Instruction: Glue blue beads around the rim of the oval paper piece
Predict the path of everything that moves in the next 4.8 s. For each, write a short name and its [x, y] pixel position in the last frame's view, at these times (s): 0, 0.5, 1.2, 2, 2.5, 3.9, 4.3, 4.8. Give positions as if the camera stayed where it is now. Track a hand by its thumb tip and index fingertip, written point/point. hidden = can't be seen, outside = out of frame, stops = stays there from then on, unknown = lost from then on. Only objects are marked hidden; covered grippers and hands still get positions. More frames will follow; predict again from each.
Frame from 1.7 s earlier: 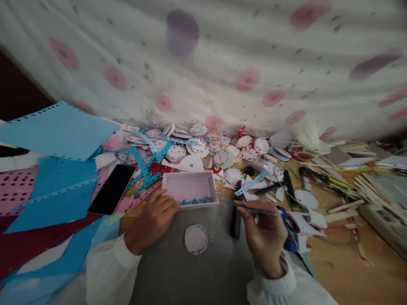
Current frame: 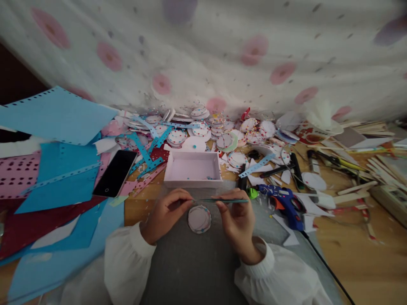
teal tweezers: [226, 201] [231, 199] [223, 202] [229, 204] [183, 220] [177, 218] stops
blue hot glue gun: [284, 199] [284, 199] [284, 199] [284, 199] [284, 199] [239, 188] [236, 189] [235, 190]
small blue bead: [196, 200] [206, 196] [195, 200] [203, 199] [181, 191] [192, 192] stops
left hand: [191, 202]/[194, 202] [192, 202]/[193, 203] [193, 203]/[195, 202] [194, 201]/[194, 204] [184, 195]/[182, 207] [190, 201]/[186, 212] stops
right hand: [218, 199]/[223, 200] [222, 198]/[227, 199] [215, 201]/[219, 202] [220, 200]/[223, 204] [202, 225]/[189, 225] [230, 197]/[240, 196] [228, 198]/[237, 195] [229, 198]/[236, 196]

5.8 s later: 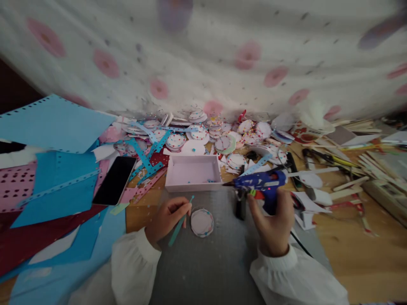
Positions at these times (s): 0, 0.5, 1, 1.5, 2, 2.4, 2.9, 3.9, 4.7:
teal tweezers: [181, 224] [183, 226] [204, 234] [243, 199] [226, 197] [222, 201] [219, 204] [217, 207] [242, 198]
blue hot glue gun: [267, 184] [300, 199] stops
small blue bead: [193, 197] [185, 193] [193, 197] [200, 200] [207, 204] [205, 214] stops
left hand: [192, 205]/[188, 217] [189, 201]/[186, 213] [213, 201]/[206, 218] [204, 200]/[205, 202] [201, 239]/[200, 213] [205, 240]/[204, 214] [206, 239]/[204, 214] [206, 238]/[204, 213] [183, 203]/[182, 186]
right hand: [250, 194]/[264, 191] [296, 205]/[308, 203] [211, 227]/[201, 223] [232, 199]/[234, 199] [222, 199]/[222, 197] [219, 205]/[219, 203] [216, 206]/[216, 208] [216, 210]/[214, 210] [234, 196]/[240, 195]

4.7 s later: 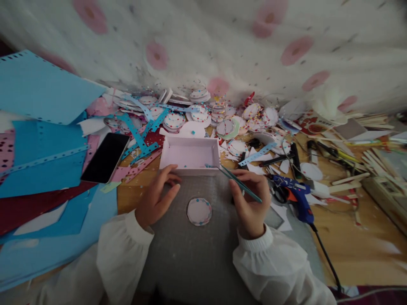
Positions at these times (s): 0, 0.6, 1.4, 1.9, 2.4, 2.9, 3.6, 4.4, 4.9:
teal tweezers: [240, 184] [219, 173] [235, 187] [222, 197] [238, 188] [228, 191] [221, 191] [217, 195] [223, 197]
small blue bead: hidden hidden hidden hidden hidden hidden hidden [188, 192] [197, 191]
left hand: [177, 186]/[177, 168] [179, 187]/[176, 183] [179, 188]/[177, 173] [186, 196]/[190, 196] [178, 188]/[183, 175] [177, 189]/[174, 169] [173, 185]/[170, 204] [181, 194]/[188, 198] [182, 192]/[190, 195]
right hand: [232, 181]/[239, 181] [216, 173]/[216, 177] [221, 182]/[228, 186] [208, 197]/[216, 200] [225, 185]/[233, 189] [218, 187]/[223, 193] [207, 189]/[214, 193] [207, 195]/[216, 197] [211, 195]/[220, 200]

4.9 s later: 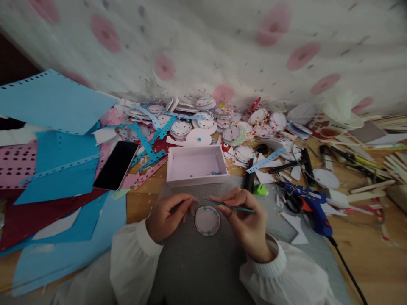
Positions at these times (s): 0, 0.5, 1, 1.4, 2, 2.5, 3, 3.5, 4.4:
teal tweezers: [233, 207] [184, 210] [175, 222] [179, 223] [179, 226] [180, 227] [180, 228] [181, 230] [185, 224]
blue hot glue gun: [310, 201] [310, 201] [310, 201] [309, 201] [354, 200] [245, 191] [242, 192] [241, 192] [302, 199]
small blue bead: [205, 200] [183, 189] [188, 187] [191, 190] [193, 193] [194, 195] [195, 196] [195, 197] [192, 195]
left hand: [191, 200]/[199, 203] [189, 197]/[184, 214] [187, 197]/[182, 211] [190, 201]/[184, 213] [192, 204]/[186, 215] [192, 205]/[186, 218] stops
right hand: [220, 204]/[230, 210] [197, 222]/[191, 226] [307, 214]/[335, 215] [298, 209]/[317, 214] [329, 210]/[354, 215] [236, 201]/[250, 194] [236, 203]/[246, 195] [235, 204]/[245, 195] [289, 203]/[304, 200]

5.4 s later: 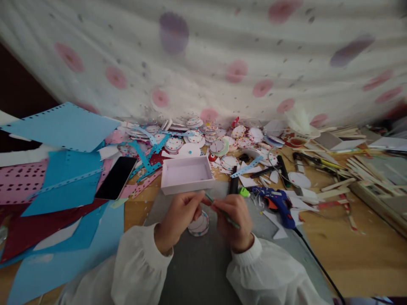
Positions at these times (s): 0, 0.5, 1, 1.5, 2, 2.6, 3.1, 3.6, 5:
teal tweezers: [223, 212] [222, 195] [215, 199] [214, 201] [217, 199] [215, 200] [221, 196] [235, 189] [222, 184]
small blue bead: [203, 191] [204, 198] [199, 209] [200, 210] [202, 210] [202, 210] [202, 210] hidden hidden
left hand: [203, 191]/[202, 207] [199, 234]/[196, 205] [195, 230]/[194, 197] [196, 230]/[195, 197] [196, 229]/[195, 197] [195, 230]/[195, 197] [195, 230]/[195, 197] [182, 202]/[181, 187] [182, 204]/[180, 185]
right hand: [219, 206]/[214, 205] [217, 193]/[217, 197] [210, 199]/[211, 201] [209, 201]/[210, 204] [211, 198]/[212, 202] [209, 200]/[210, 203] [215, 196]/[216, 198] [230, 187]/[232, 188] [217, 182]/[218, 186]

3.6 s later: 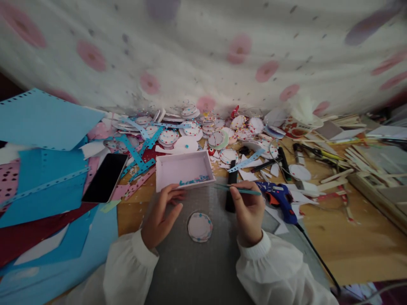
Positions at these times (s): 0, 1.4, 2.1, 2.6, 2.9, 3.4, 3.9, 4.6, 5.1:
teal tweezers: [238, 189] [224, 184] [213, 202] [212, 201] [214, 202] [173, 210] [169, 229] [169, 234] [168, 235]
blue hot glue gun: [279, 196] [279, 196] [279, 196] [279, 196] [279, 196] [279, 196] [276, 196] [252, 195] [230, 194]
small blue bead: hidden [199, 184] [192, 204] [188, 204] [191, 204] [173, 194] [177, 195] [182, 199] [184, 202]
left hand: [180, 204]/[178, 188] [180, 206]/[177, 185] [182, 205]/[185, 205] [184, 206]/[187, 206] [184, 205]/[187, 207] [178, 202]/[181, 213] [177, 201]/[175, 219] [181, 207]/[176, 224] [182, 211]/[175, 229]
right hand: [233, 187]/[235, 188] [218, 183]/[219, 186] [205, 201]/[206, 204] [204, 202]/[206, 205] [206, 201]/[207, 205] [176, 227]/[174, 231] [270, 201]/[291, 199] unknown

